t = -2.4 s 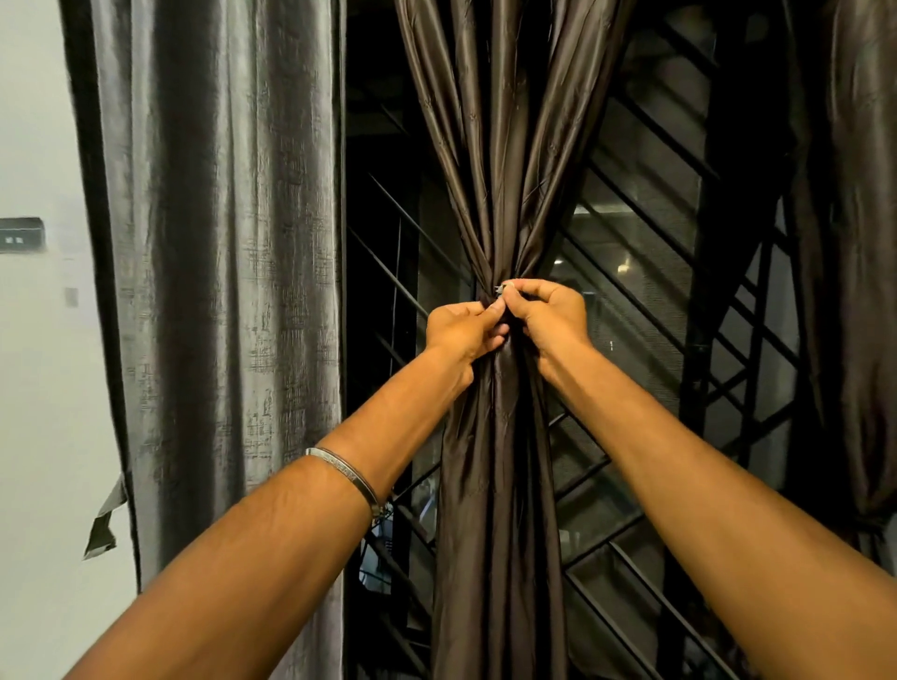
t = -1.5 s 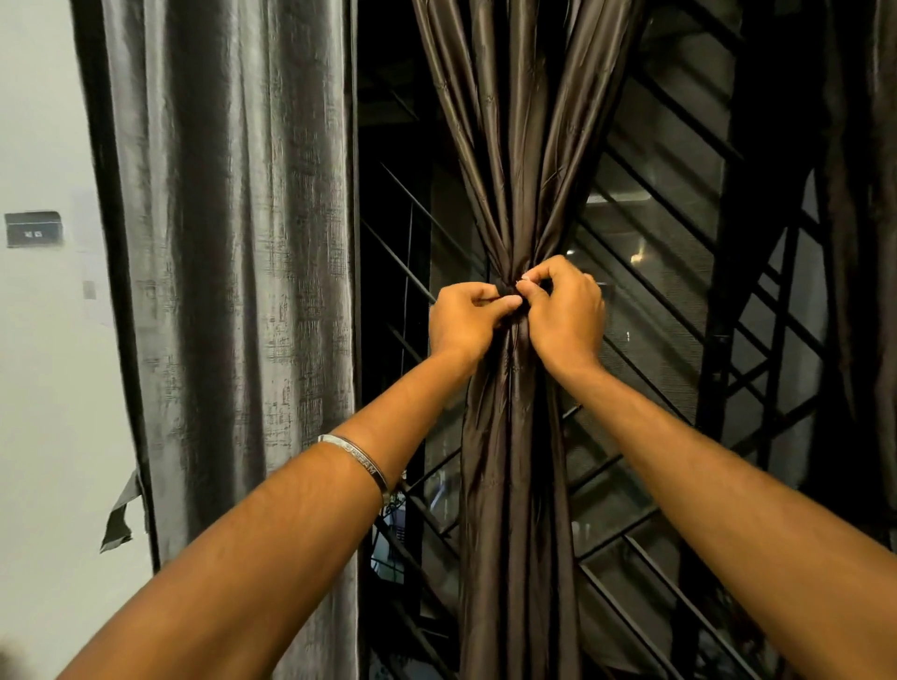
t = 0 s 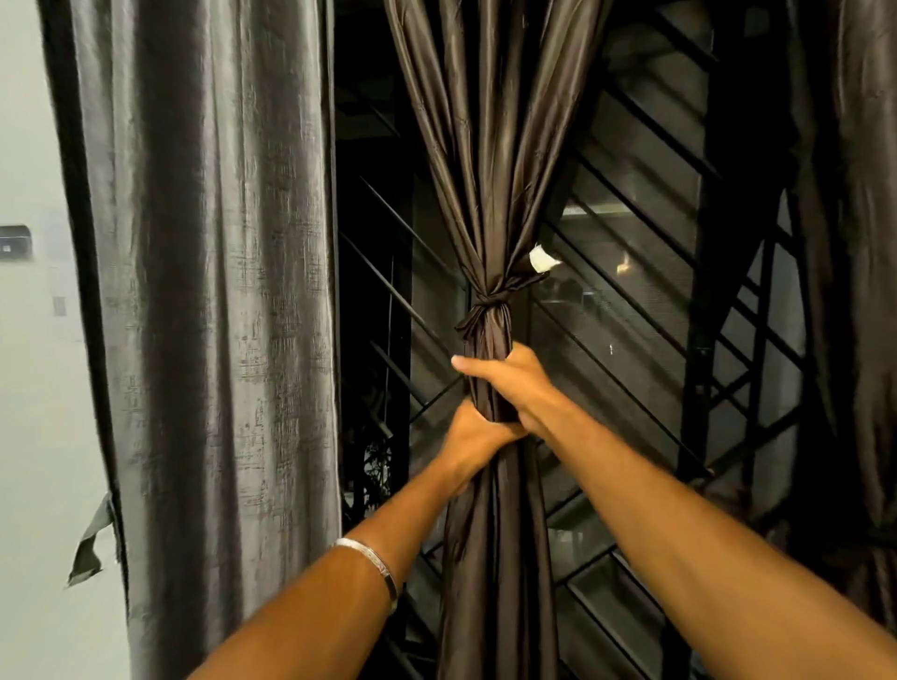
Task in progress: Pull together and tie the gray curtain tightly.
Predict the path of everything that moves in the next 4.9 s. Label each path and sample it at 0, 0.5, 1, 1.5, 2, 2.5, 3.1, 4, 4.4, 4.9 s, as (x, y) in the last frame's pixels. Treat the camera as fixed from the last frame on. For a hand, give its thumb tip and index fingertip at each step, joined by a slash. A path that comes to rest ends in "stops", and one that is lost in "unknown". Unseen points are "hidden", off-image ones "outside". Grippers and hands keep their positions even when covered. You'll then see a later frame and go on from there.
dark brown curtain: (491, 311) (490, 329) (485, 325) (411, 516) stops
gray textured curtain: (217, 344) (217, 344) (217, 344) (217, 344) (217, 344) (217, 344) (217, 344) (168, 442) (140, 449) (158, 466)
left hand: (535, 428)/(511, 394) (492, 451)/(500, 438) (494, 456)/(490, 443) (473, 522)/(427, 488) (327, 544)/(300, 485) (123, 564)/(122, 509) (97, 499)/(65, 454) (154, 449)/(163, 443) (132, 439)/(148, 433) (177, 459)/(195, 451)
right hand: (451, 361)/(471, 360) (468, 419)/(487, 401) (460, 430)/(487, 420) (438, 465)/(473, 464) (326, 491)/(362, 467) (237, 538)/(304, 485) (268, 498)/(336, 448) (334, 476)/(339, 466) (283, 468)/(312, 467) (263, 474)/(289, 476)

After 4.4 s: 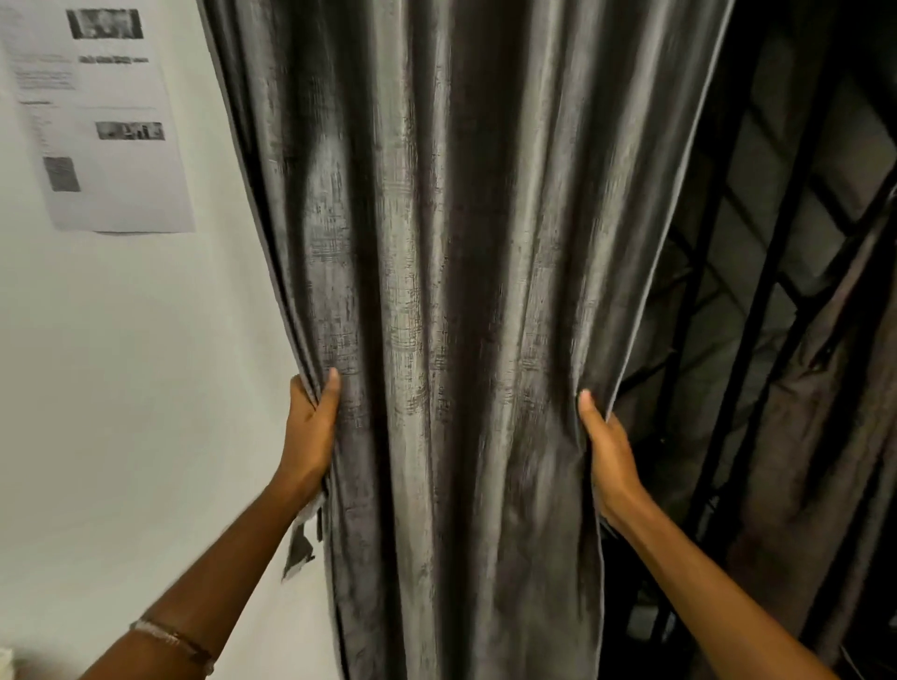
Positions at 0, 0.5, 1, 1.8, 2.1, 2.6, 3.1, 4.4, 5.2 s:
gray textured curtain: (455, 386) (465, 405) (456, 414) (475, 410) (474, 412) (477, 404) (463, 430) (476, 444) (464, 432)
left hand: (338, 370)/(332, 360) (406, 391)/(406, 379) (412, 426)/(417, 451) (413, 396)/(399, 381) (390, 393)/(387, 377) (512, 434)/(493, 392) (496, 477)/(493, 458) (502, 522)/(468, 466) (487, 481)/(491, 447)
right hand: (572, 391)/(568, 386) (537, 400)/(535, 399) (508, 412)/(505, 402) (537, 428)/(549, 421) (548, 439)/(561, 415) (463, 465)/(466, 436) (421, 571)/(448, 475) (464, 498)/(476, 487) (487, 479)/(475, 464)

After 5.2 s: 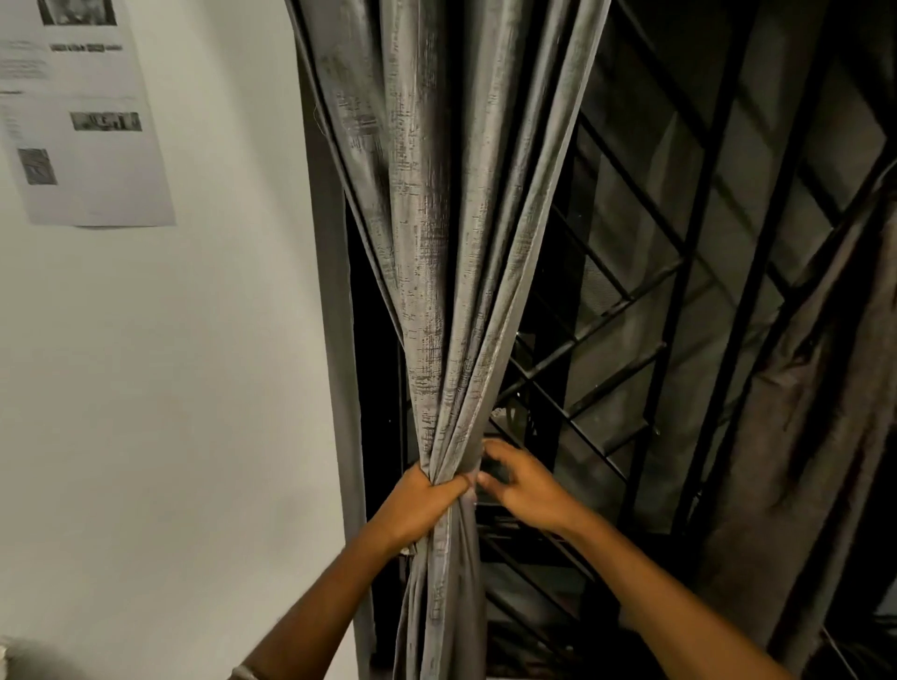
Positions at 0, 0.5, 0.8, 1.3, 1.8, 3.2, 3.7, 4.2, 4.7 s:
left hand: (474, 476)/(477, 442) (473, 490)/(483, 459) (472, 486)/(481, 460) (462, 453)/(415, 440) (459, 452)/(460, 470) (442, 446)/(454, 457) (447, 453)/(456, 463) (442, 455)/(452, 474) (440, 477)/(446, 484)
right hand: (475, 474)/(463, 459) (471, 503)/(454, 498) (470, 500)/(458, 502) (523, 445)/(516, 462) (465, 509)/(441, 509) (468, 487)/(453, 508) (454, 491)/(445, 494) (443, 458)/(434, 473) (442, 471)/(439, 463)

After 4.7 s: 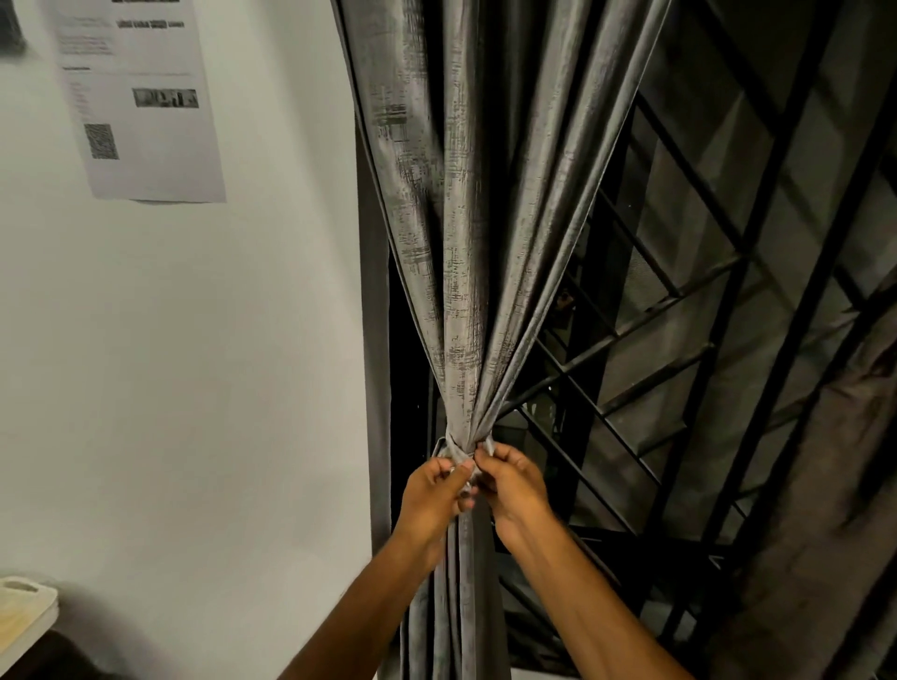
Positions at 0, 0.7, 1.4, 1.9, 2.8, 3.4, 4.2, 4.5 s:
left hand: (471, 463)/(475, 470) (465, 474)/(473, 462) (468, 477)/(478, 467) (462, 475)/(471, 467) (440, 485)/(441, 489) (456, 456)/(440, 443) (473, 472)/(460, 434) (480, 473)/(463, 435)
right hand: (472, 457)/(470, 450) (472, 455)/(476, 438) (478, 470)/(476, 458) (486, 485)/(478, 467) (495, 412)/(489, 410) (474, 428)/(491, 398) (457, 505)/(456, 493) (436, 509)/(436, 483)

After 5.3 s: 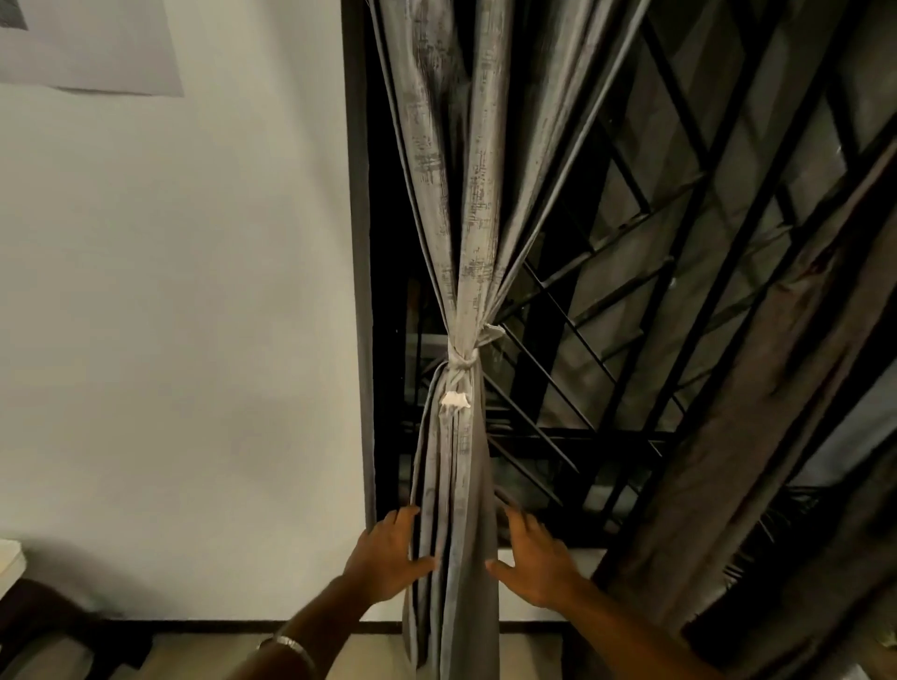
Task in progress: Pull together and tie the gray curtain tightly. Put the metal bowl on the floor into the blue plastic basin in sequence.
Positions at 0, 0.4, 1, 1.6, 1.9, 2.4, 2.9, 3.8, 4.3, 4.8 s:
left hand: (441, 556)/(419, 506) (447, 643)/(417, 571) outside/(342, 672) outside outside outside outside outside outside outside
right hand: (483, 558)/(503, 504) (502, 644)/(522, 572) outside outside/(352, 678) outside outside outside outside outside outside

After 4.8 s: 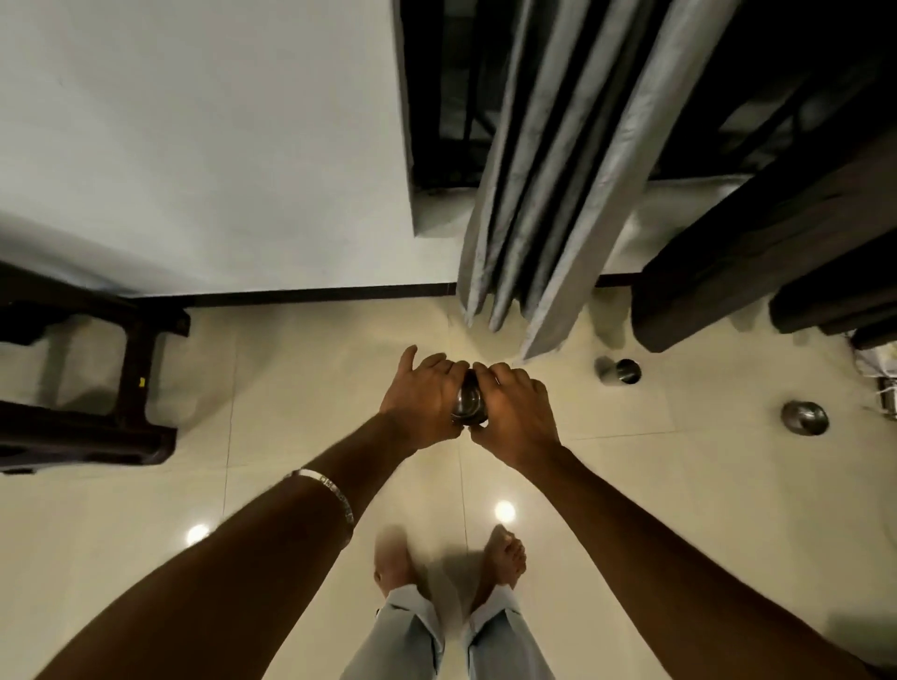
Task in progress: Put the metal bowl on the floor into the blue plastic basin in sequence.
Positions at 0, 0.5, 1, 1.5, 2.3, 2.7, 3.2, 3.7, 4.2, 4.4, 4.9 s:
small metal bowl: (469, 400) (720, 397) outside outside outside outside outside outside outside outside hidden
left hand: (465, 423)/(466, 370) (705, 430)/(712, 358) outside outside outside outside outside outside outside outside outside
right hand: (473, 428)/(477, 371) (730, 435)/(741, 356) outside outside outside outside outside outside outside outside outside

